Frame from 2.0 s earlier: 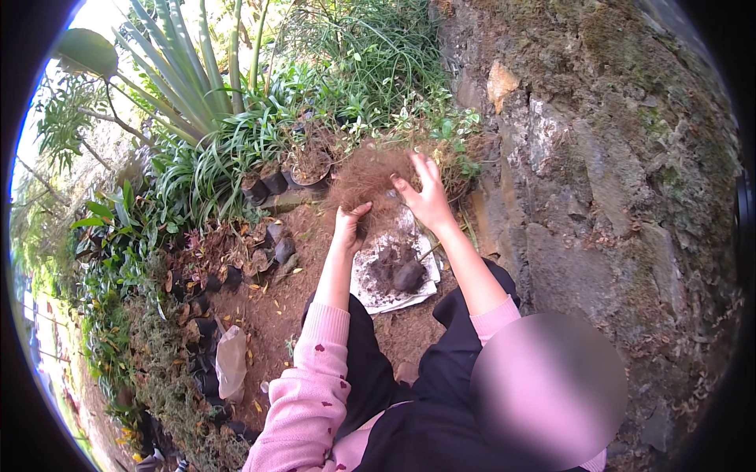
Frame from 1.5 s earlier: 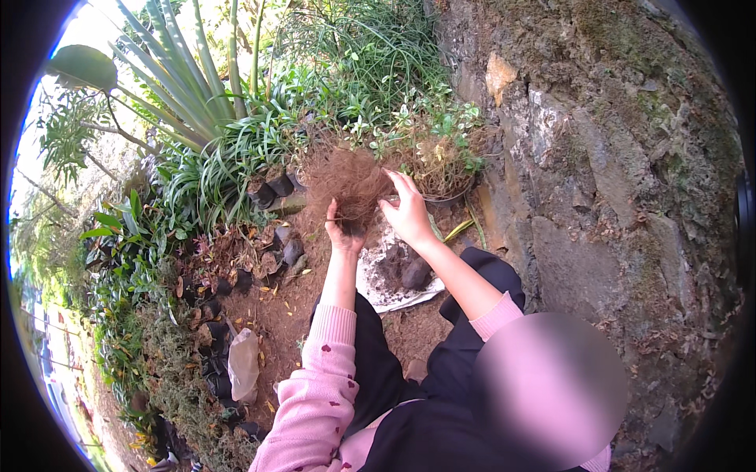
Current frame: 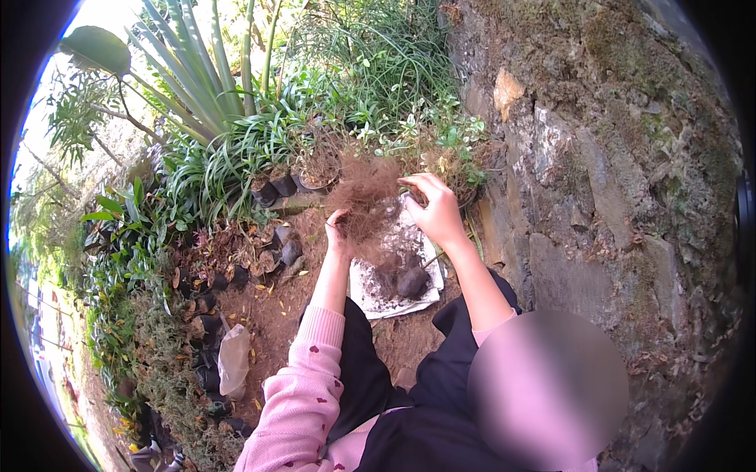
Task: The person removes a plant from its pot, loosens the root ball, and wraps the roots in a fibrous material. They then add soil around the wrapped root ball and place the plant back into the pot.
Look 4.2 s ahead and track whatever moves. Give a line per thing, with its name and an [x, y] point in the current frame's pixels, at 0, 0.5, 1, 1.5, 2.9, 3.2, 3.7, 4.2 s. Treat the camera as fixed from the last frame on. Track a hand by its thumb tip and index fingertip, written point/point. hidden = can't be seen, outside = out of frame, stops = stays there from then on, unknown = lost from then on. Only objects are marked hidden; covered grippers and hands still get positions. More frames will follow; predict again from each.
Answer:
brown coconut fiber clump: [366, 198] [382, 214] [368, 191] [339, 194] [359, 202] [364, 194] [359, 200] [374, 189]
left hand: [342, 208]/[351, 205] [361, 205]/[374, 206] [343, 203]/[360, 193] [318, 203]/[329, 192] [325, 204]/[356, 192] [340, 207]/[366, 193] [335, 209]/[356, 195] [346, 219]/[367, 191]
right hand: [403, 209]/[398, 182] [414, 191]/[419, 176] [365, 245]/[366, 201] [365, 217]/[381, 204] [384, 209]/[386, 187] [367, 231]/[373, 198] [382, 226]/[375, 198] [364, 213]/[363, 190]

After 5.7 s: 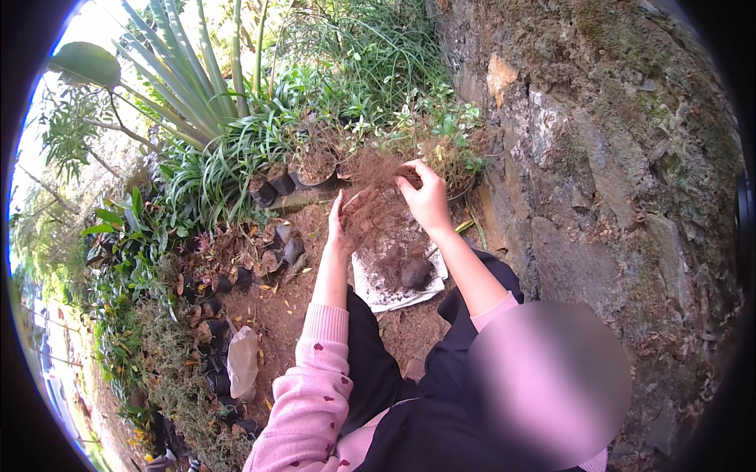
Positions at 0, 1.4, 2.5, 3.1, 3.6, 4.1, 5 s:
brown coconut fiber clump: [374, 189] [336, 191] [353, 183] [341, 191] [345, 195] [294, 201] [263, 213]
left hand: [342, 190]/[369, 188] [294, 213]/[323, 185] [320, 201]/[342, 184] [328, 202]/[347, 184] [314, 192]/[343, 176] [254, 207]/[269, 186] [230, 229]/[235, 210]
right hand: [399, 179]/[403, 170] [378, 205]/[410, 173] [344, 235]/[333, 201] [360, 211]/[365, 189] [393, 176]/[391, 155] [407, 249]/[423, 253] [416, 273]/[444, 276]

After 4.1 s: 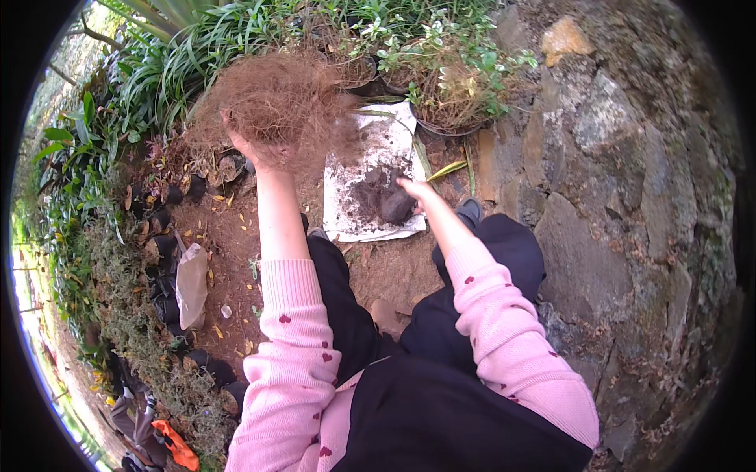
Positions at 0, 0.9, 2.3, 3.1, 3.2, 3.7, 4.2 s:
brown coconut fiber clump: [278, 106] [231, 119] [366, 240] [350, 210] [331, 196] [308, 208] [341, 216]
snake plant with soil root ball: [399, 205] [402, 207] [448, 384] [385, 310] [376, 296] [369, 313] [421, 326]
left hand: [221, 111]/[245, 84] [183, 143]/[193, 115] [353, 211]/[392, 197] [350, 245]/[397, 217] [318, 243]/[371, 215] [302, 267]/[349, 227] [396, 280]/[397, 234]
right hand: [392, 179]/[406, 185] [392, 204]/[421, 213] [491, 320]/[446, 264] [445, 350]/[433, 339] [445, 356]/[437, 352] [396, 314]/[377, 324] [401, 317]/[395, 329]

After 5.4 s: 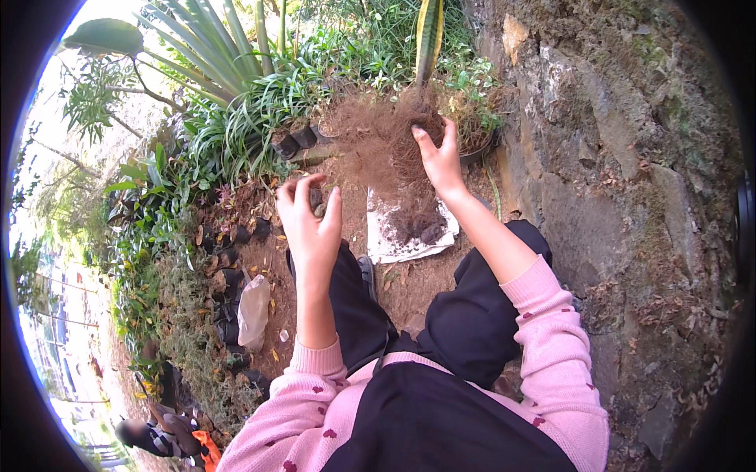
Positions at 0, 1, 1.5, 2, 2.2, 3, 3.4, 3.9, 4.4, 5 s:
brown coconut fiber clump: [384, 136] [407, 158] [391, 192] [376, 169] [381, 155] [376, 164] [385, 155] [385, 186] [358, 164] [375, 135]
snake plant with soil root ball: [424, 77] [387, 95] [338, 138] [322, 135] [335, 118] [324, 136] [331, 120] [316, 140] [289, 178] [320, 88]
left hand: [339, 196]/[323, 177] [390, 138]/[399, 133] [363, 163]/[382, 151] [352, 157]/[354, 150] [361, 148]/[353, 139] [359, 141]/[351, 136] [380, 145]/[368, 134] [357, 160]/[353, 142] [324, 161]/[342, 156] [343, 164]/[322, 141]
right hand: [413, 130]/[434, 116] [409, 157]/[419, 134] [393, 175]/[408, 147] [374, 186]/[388, 141] [378, 172]/[390, 133] [389, 178]/[397, 134] [394, 190]/[395, 138] [395, 183]/[394, 148] [369, 226]/[347, 192] [387, 176]/[399, 120]

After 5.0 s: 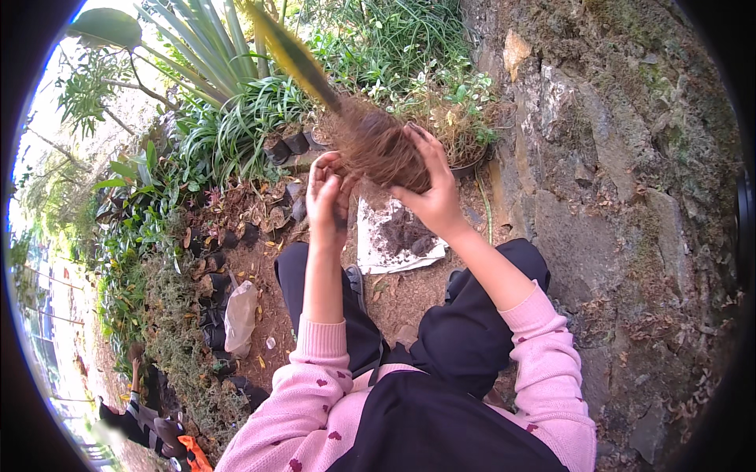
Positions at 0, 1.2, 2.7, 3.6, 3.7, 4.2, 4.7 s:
brown coconut fiber clump: [380, 147] [354, 180] [366, 188] [396, 205] [399, 203] [386, 199] [387, 201]
snake plant with soil root ball: [327, 97] [315, 140] [348, 153] [384, 151] [393, 147] [382, 148] [375, 151]
left hand: [346, 176]/[324, 150] [368, 185]/[349, 172] [368, 199]/[361, 185] [409, 227]/[375, 178] [409, 222]/[382, 179] [403, 217]/[378, 178] [398, 222]/[375, 186]
right hand: [390, 190]/[406, 134] [376, 211]/[375, 165] [365, 228]/[383, 164] [411, 169]/[405, 152] [419, 166]/[411, 151] [414, 190]/[398, 165] [420, 190]/[430, 146]

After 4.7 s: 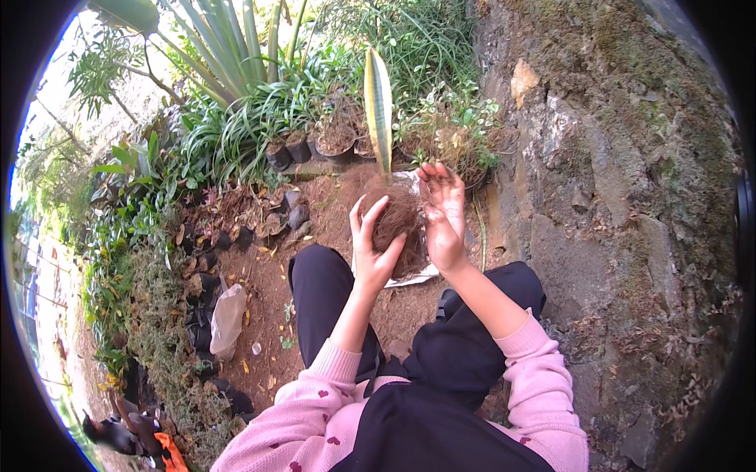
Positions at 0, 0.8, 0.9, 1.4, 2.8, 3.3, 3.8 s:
brown coconut fiber clump: [392, 215] [406, 239] [407, 244] [397, 232] [362, 196] [365, 192] [382, 243]
snake plant with soil root ball: [385, 165] [414, 191] [412, 196] [385, 179] [346, 164] [346, 164] [381, 173]
left hand: [402, 237]/[382, 200] [399, 270]/[392, 224] [395, 273]/[386, 220] [384, 254]/[368, 213] [385, 229]/[371, 204] [379, 231]/[372, 215] [348, 232]/[362, 214]
right hand: [428, 207]/[439, 165] [436, 194]/[412, 170] [423, 204]/[407, 183] [431, 193]/[404, 188] [378, 225]/[375, 196] [366, 243]/[382, 193] [388, 228]/[385, 192]

